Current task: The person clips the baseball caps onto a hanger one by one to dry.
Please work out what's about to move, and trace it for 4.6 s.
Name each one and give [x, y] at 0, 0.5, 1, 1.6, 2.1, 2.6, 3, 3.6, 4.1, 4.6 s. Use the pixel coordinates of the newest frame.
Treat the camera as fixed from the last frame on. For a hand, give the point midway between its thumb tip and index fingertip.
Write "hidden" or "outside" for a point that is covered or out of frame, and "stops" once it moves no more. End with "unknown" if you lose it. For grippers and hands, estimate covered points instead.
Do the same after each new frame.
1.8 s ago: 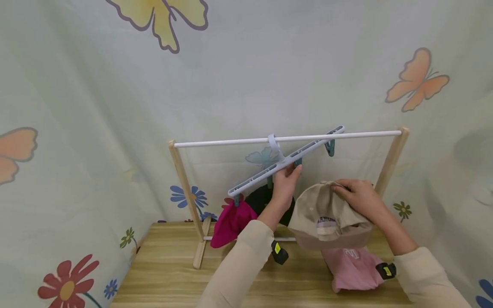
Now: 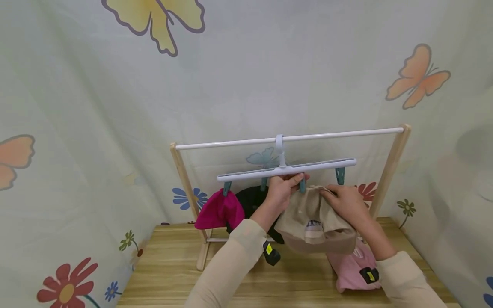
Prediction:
beige baseball cap: [316, 219] [318, 219] [315, 222] [315, 221] [316, 217] [316, 213] [316, 209] [318, 211] [315, 211] [319, 203]
left hand: [304, 171] [304, 171] [305, 171] [304, 174] [305, 174] [303, 178] [299, 182] [292, 191] [281, 207] [270, 222]
right hand: [322, 191] [319, 189] [317, 191] [315, 190] [317, 189] [320, 189] [327, 191] [333, 197] [337, 205] [342, 218]

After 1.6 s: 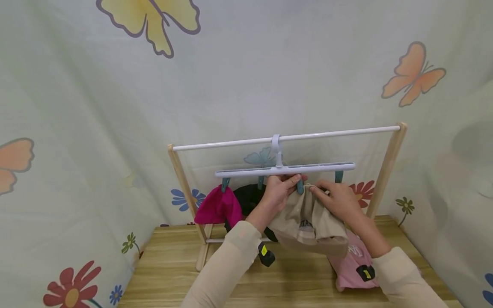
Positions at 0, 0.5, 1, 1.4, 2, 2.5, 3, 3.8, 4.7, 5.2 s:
beige baseball cap: [310, 219] [312, 214] [313, 211] [312, 206] [315, 208] [313, 208] [310, 198] stops
left hand: [302, 173] [303, 174] [301, 178] [297, 182] [290, 190] [279, 206] [269, 222] [269, 245] [283, 263] [294, 266]
right hand: [313, 189] [315, 188] [318, 189] [325, 190] [331, 196] [335, 204] [340, 217] [328, 241] [325, 254] [335, 255]

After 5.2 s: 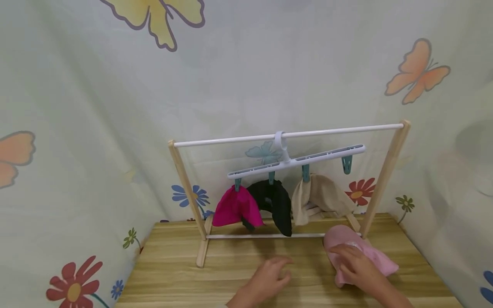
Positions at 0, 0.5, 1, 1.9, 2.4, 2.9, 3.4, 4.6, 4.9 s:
light pink baseball cap: [360, 252] [360, 252] [360, 252] [350, 253] [350, 255] [351, 255] [348, 255] [346, 254] [347, 251]
left hand: [294, 263] [309, 263] [321, 265] [345, 269] [359, 271] [357, 270] [355, 271] [349, 269] [350, 267]
right hand: [334, 253] [343, 257] [356, 260] [377, 261] [375, 263] [366, 264] [362, 260] [362, 265] [362, 260]

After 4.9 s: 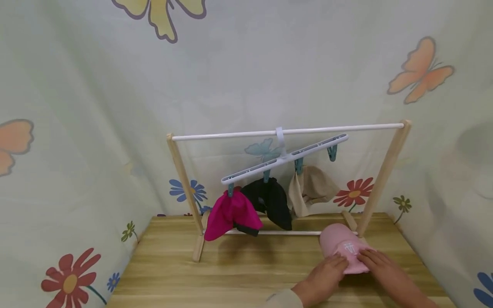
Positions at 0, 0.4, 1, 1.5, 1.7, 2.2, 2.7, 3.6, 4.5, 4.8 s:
light pink baseball cap: [347, 248] [341, 248] [343, 253] [346, 255] [346, 254] [347, 251] [349, 247] [354, 245] [350, 232] [350, 232]
left hand: [346, 265] [344, 260] [338, 253] [332, 248] [329, 247] [329, 240] [331, 234] [327, 222] [329, 211] [329, 210]
right hand: [359, 258] [356, 248] [356, 245] [354, 240] [354, 238] [352, 230] [355, 227] [358, 224] [359, 212] [360, 211]

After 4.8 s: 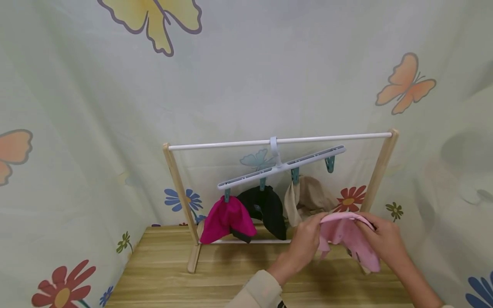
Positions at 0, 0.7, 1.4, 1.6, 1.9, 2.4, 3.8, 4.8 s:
light pink baseball cap: [347, 237] [345, 236] [339, 236] [337, 237] [334, 238] [325, 241] [343, 240] [358, 232]
left hand: [326, 215] [322, 214] [315, 213] [313, 214] [310, 215] [301, 218] [315, 216] [333, 209]
right hand: [356, 216] [352, 216] [345, 216] [343, 218] [339, 219] [328, 223] [344, 216] [357, 207]

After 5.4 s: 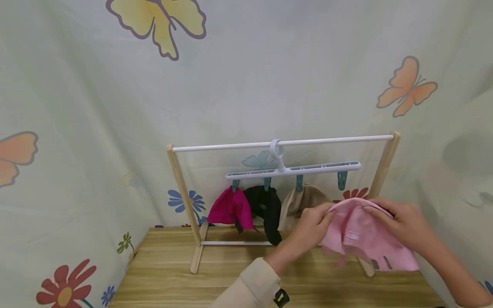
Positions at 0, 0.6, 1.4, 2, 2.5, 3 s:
left hand: [340, 208] [341, 202] [330, 182] [337, 177] [345, 173] [351, 173]
right hand: [365, 206] [374, 203] [376, 204] [367, 207] [364, 209] [362, 210]

